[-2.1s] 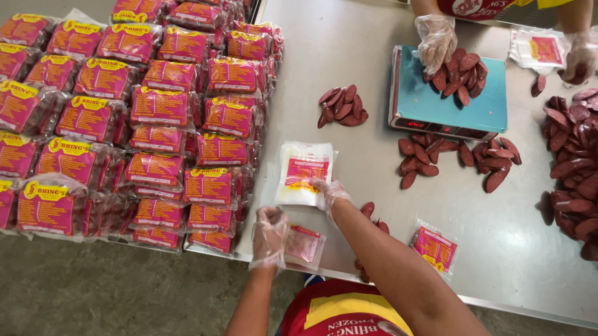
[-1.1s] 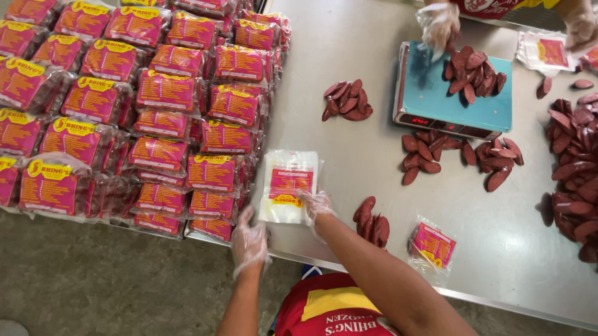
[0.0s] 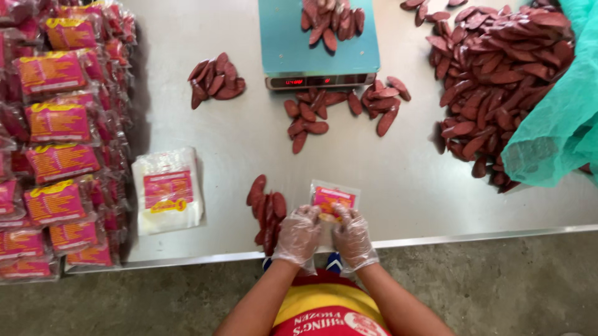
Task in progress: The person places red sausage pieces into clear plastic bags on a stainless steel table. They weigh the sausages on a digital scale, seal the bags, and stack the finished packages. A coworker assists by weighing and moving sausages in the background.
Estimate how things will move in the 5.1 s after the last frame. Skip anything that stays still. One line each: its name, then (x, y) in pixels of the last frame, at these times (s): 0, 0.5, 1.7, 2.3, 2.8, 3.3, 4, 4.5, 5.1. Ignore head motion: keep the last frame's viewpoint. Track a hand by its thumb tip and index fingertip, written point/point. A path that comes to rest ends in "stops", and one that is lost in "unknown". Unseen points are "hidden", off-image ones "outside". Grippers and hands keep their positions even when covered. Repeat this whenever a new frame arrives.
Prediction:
clear bag with pink and yellow label: (334, 203) (323, 202) (327, 205) (325, 204) (320, 204) (319, 205) (325, 203) (318, 205) (319, 201)
red sausage slice: (278, 205) (278, 205) (278, 205) (278, 205) (278, 205) (278, 205) (278, 205) (288, 198) (332, 231)
left hand: (320, 223)/(318, 210) (311, 219)/(311, 208) (271, 210)/(265, 193) (335, 247)/(328, 239) (320, 250)/(314, 245) (330, 248)/(324, 247) (343, 224)/(341, 222) (298, 197)/(281, 188) (327, 235)/(325, 230)
right hand: (338, 223)/(335, 204) (342, 222)/(336, 202) (343, 231)/(338, 208) (346, 232)/(340, 208) (347, 233)/(341, 209) (346, 236)/(341, 211) (354, 240)/(346, 214) (343, 209)/(339, 207) (335, 192)/(328, 192)

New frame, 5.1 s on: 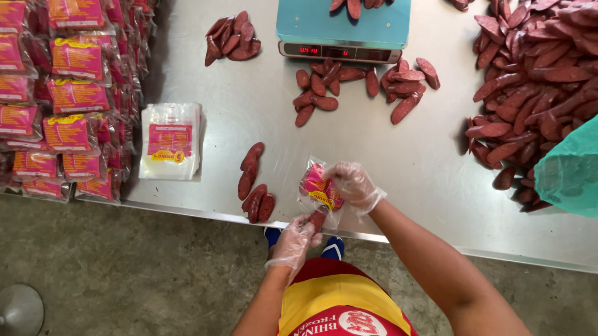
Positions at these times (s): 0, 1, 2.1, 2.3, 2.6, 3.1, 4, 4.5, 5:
red sausage slice: hidden hidden (254, 197) (302, 228) hidden hidden hidden hidden hidden
red sausage slice: (254, 210) (254, 210) (254, 210) (254, 210) (254, 210) (254, 210) (254, 210) (261, 202) (270, 202)
left hand: (313, 222)/(313, 217) (320, 197)/(313, 194) (256, 203)/(257, 208) (297, 232)/(303, 235) (311, 215)/(317, 208) (271, 210)/(269, 197) (302, 211)/(301, 211) (265, 218)/(259, 200) (256, 213)/(267, 198)
right hand: (333, 180)/(324, 179) (308, 192)/(293, 190) (321, 210)/(318, 198) (317, 212)/(316, 198) (313, 213)/(311, 199) (313, 216)/(314, 201) (314, 220)/(310, 202) (322, 215)/(312, 197) (334, 224)/(337, 196)

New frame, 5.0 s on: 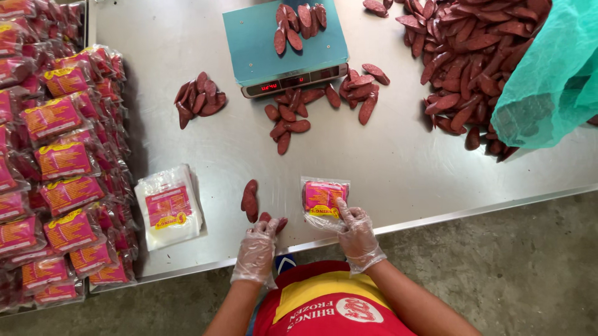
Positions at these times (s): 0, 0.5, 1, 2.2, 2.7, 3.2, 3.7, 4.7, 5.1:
red sausage slice: (279, 225) (318, 242) hidden hidden hidden hidden hidden hidden hidden
red sausage slice: (264, 219) (264, 219) (264, 219) (264, 219) (264, 219) (264, 219) (272, 232) hidden hidden
red sausage slice: (250, 207) (250, 207) (250, 207) (257, 199) (306, 239) hidden hidden hidden hidden
left hand: (269, 237)/(276, 221) (310, 242)/(303, 244) (330, 219)/(327, 214) (263, 207)/(249, 200) (303, 249)/(302, 246) (328, 216)/(332, 214) (271, 241)/(264, 222) (321, 240)/(320, 226) (313, 217)/(316, 213)
right hand: (343, 226)/(338, 199) (332, 225)/(333, 197) (334, 230)/(324, 211) (334, 224)/(326, 200) (332, 223)/(324, 208) (331, 225)/(323, 213) (338, 230)/(328, 207) (323, 228)/(314, 212) (327, 231)/(313, 216)

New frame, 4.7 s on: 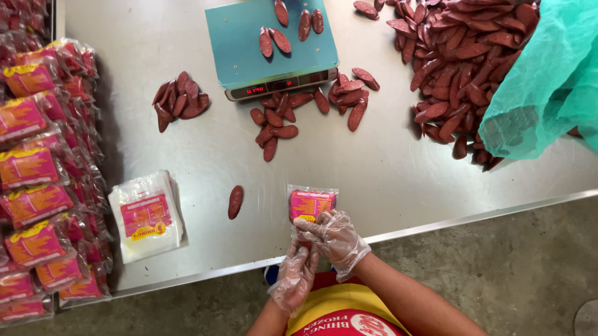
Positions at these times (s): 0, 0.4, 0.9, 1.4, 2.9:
red sausage slice: (235, 202) (235, 202) (235, 204) (270, 243) hidden
left hand: (303, 248)/(303, 233) (296, 224)/(299, 219) (246, 211)/(238, 206) (273, 242)/(270, 241) (295, 223)/(293, 206)
right hand: (306, 238)/(297, 222) (310, 241)/(295, 225) (325, 238)/(316, 210) (318, 233)/(314, 218) (321, 235)/(323, 205)

